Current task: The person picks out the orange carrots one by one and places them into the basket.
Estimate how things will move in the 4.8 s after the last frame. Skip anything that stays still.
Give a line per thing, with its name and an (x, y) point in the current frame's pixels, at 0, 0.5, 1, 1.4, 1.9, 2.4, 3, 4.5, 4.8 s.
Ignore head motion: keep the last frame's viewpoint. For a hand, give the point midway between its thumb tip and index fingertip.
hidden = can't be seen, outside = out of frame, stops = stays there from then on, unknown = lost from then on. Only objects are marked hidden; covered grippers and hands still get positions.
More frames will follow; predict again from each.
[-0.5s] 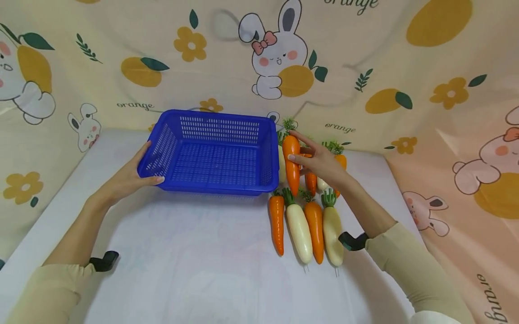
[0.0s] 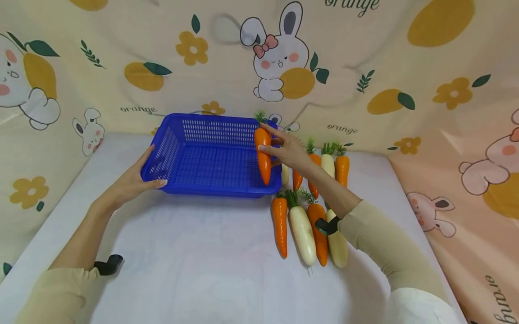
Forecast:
dark orange carrot: (264, 155) (237, 154) (210, 156) (192, 158) (185, 163) (178, 164) stops
right hand: (265, 135) (238, 140) (212, 142) (192, 148) (185, 153) (186, 156) (205, 143) (316, 141) (332, 144)

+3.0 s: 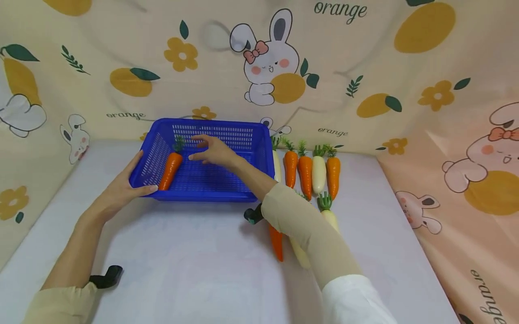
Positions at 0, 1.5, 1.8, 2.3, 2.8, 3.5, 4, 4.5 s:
right hand: (196, 148) (307, 145) (323, 147) (343, 157) (342, 166) (334, 167) (339, 166) (344, 162)

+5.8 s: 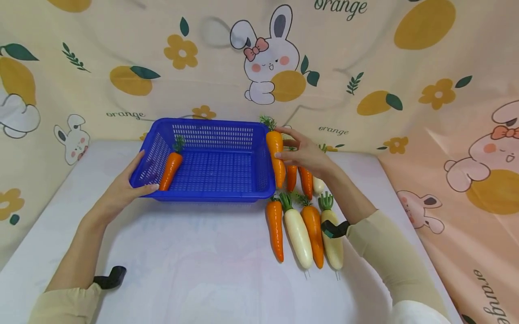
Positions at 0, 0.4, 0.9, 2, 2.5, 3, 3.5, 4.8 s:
light orange carrot: (277, 157) (248, 156) (219, 160) (187, 170) stops
right hand: (279, 142) (249, 140) (219, 146) (187, 161) (191, 161) (204, 150) (236, 151) (314, 195)

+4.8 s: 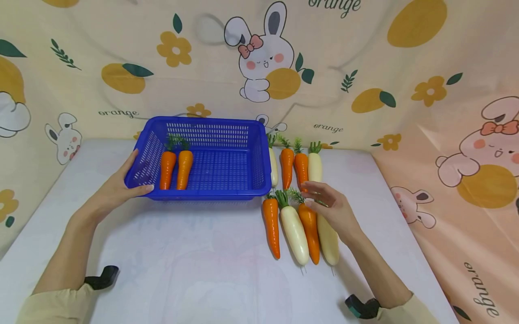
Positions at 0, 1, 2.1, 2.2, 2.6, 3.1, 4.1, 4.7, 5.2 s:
light orange carrot: (311, 231) (310, 230) (299, 191) (293, 186) (272, 166) (243, 157) (207, 165) (199, 169) (199, 170)
white radish with green top: (328, 239) (344, 225) (330, 236) stops
right hand: (310, 192) (310, 212) (301, 173) (296, 168) (274, 148) (244, 140) (208, 153) (202, 157) (211, 152)

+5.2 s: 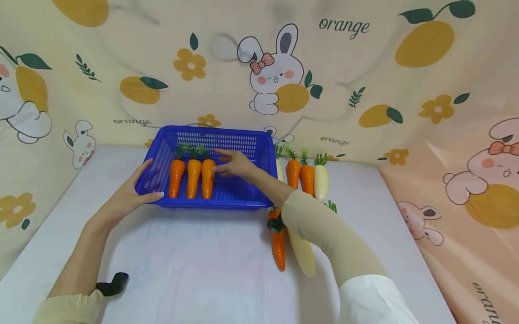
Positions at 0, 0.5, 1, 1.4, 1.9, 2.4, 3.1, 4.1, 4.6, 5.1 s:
dark orange carrot: (307, 182) (307, 182) (307, 182) (307, 182) (307, 182) (308, 186) (305, 182) (275, 161) (242, 166) (228, 173)
white radish with green top: (321, 183) (321, 183) (321, 183) (321, 183) (321, 183) (327, 177) (329, 175) (331, 181) stops
right hand: (219, 160) (241, 150) (278, 147) (310, 148) (314, 163) (311, 171) (311, 170) (280, 146) (245, 152) (228, 161)

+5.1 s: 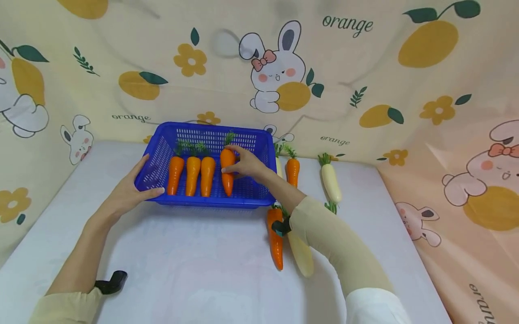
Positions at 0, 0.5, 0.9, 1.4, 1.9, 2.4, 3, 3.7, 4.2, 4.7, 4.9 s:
right hand: (228, 159) (222, 165) (222, 165) (234, 155) (254, 145) (283, 145) (301, 157) (295, 165) (295, 164) (297, 157) (296, 152)

